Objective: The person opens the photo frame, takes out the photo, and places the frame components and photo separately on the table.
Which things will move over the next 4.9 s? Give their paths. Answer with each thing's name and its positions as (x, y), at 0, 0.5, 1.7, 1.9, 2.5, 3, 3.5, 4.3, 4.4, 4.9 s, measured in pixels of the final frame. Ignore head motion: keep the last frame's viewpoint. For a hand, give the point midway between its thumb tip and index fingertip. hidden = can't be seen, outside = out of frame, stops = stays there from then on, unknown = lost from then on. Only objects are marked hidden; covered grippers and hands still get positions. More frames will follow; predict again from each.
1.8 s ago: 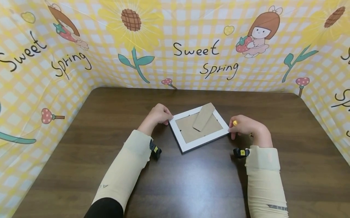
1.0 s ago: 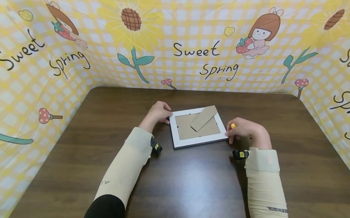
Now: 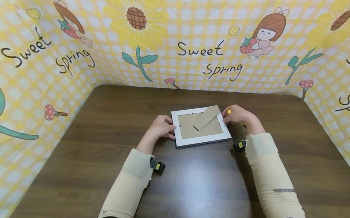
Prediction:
brown backing board with stand: (201, 125) (201, 124) (189, 130) stops
yellow-handled screwdriver: (230, 112) (231, 116) (209, 114) (205, 116) (200, 119) (198, 119) (197, 119) (186, 113) (183, 112) (175, 104)
right hand: (216, 119) (219, 123) (222, 105) (214, 107) (207, 111) (206, 112) (205, 112) (185, 101) (180, 101) (170, 100)

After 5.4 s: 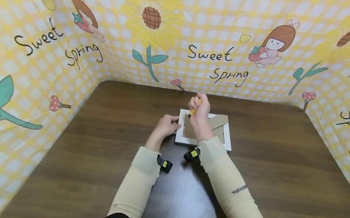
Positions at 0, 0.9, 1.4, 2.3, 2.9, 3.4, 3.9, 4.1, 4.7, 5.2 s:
yellow-handled screwdriver: (192, 111) (217, 114) (251, 112) (291, 125) (287, 131) (289, 131) (293, 135) stops
left hand: (175, 120) (175, 120) (175, 120) (175, 120) (175, 120) (175, 121) (169, 116) (169, 120) (172, 134) (174, 135)
right hand: (192, 99) (224, 101) (252, 106) (279, 110) (272, 123) (275, 124) unknown

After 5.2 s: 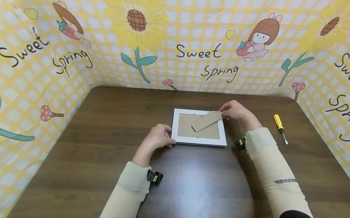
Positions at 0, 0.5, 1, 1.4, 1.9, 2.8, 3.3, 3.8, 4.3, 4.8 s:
white photo frame: (199, 127) (198, 128) (196, 127) (195, 128) (194, 129) (192, 128) (191, 128) (189, 128) stops
brown backing board with stand: (199, 126) (198, 127) (196, 126) (195, 127) (194, 128) (193, 127) (191, 127) (190, 127) stops
left hand: (168, 136) (167, 134) (164, 130) (162, 129) (160, 125) (160, 117) (160, 113) (162, 110) stops
right hand: (215, 112) (215, 114) (216, 117) (217, 121) (218, 127) (216, 136) (213, 142) (210, 146) (206, 149) (205, 140)

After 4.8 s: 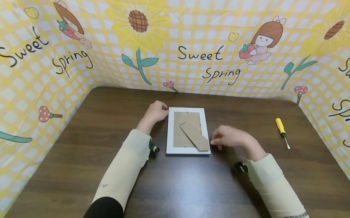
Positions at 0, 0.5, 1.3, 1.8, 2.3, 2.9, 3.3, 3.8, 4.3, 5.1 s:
left hand: (162, 109) (163, 126) (165, 124) (165, 130) stops
right hand: (206, 143) (200, 125) (200, 123) (187, 124) (182, 132) (185, 129) (185, 129) (185, 130) (185, 129) (189, 126)

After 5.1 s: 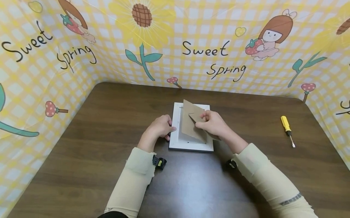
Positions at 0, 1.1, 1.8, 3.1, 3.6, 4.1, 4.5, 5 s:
brown backing board with stand: (194, 122) (201, 119) (226, 116) (256, 120) (257, 125) (254, 128) stops
right hand: (192, 122) (200, 120) (222, 111) (253, 121) (254, 125) (252, 128) (252, 128) (245, 117)

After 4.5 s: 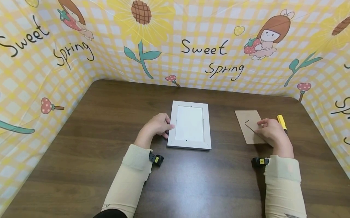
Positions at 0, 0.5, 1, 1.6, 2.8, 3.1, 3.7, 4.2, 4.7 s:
white photo sheet: (189, 124) (189, 124) (189, 124) (189, 124) (187, 131) (187, 131) (187, 130) stops
right hand: (249, 127) (243, 116) (201, 110) (174, 119) (174, 121) (174, 121) (175, 116) (176, 115) (178, 117)

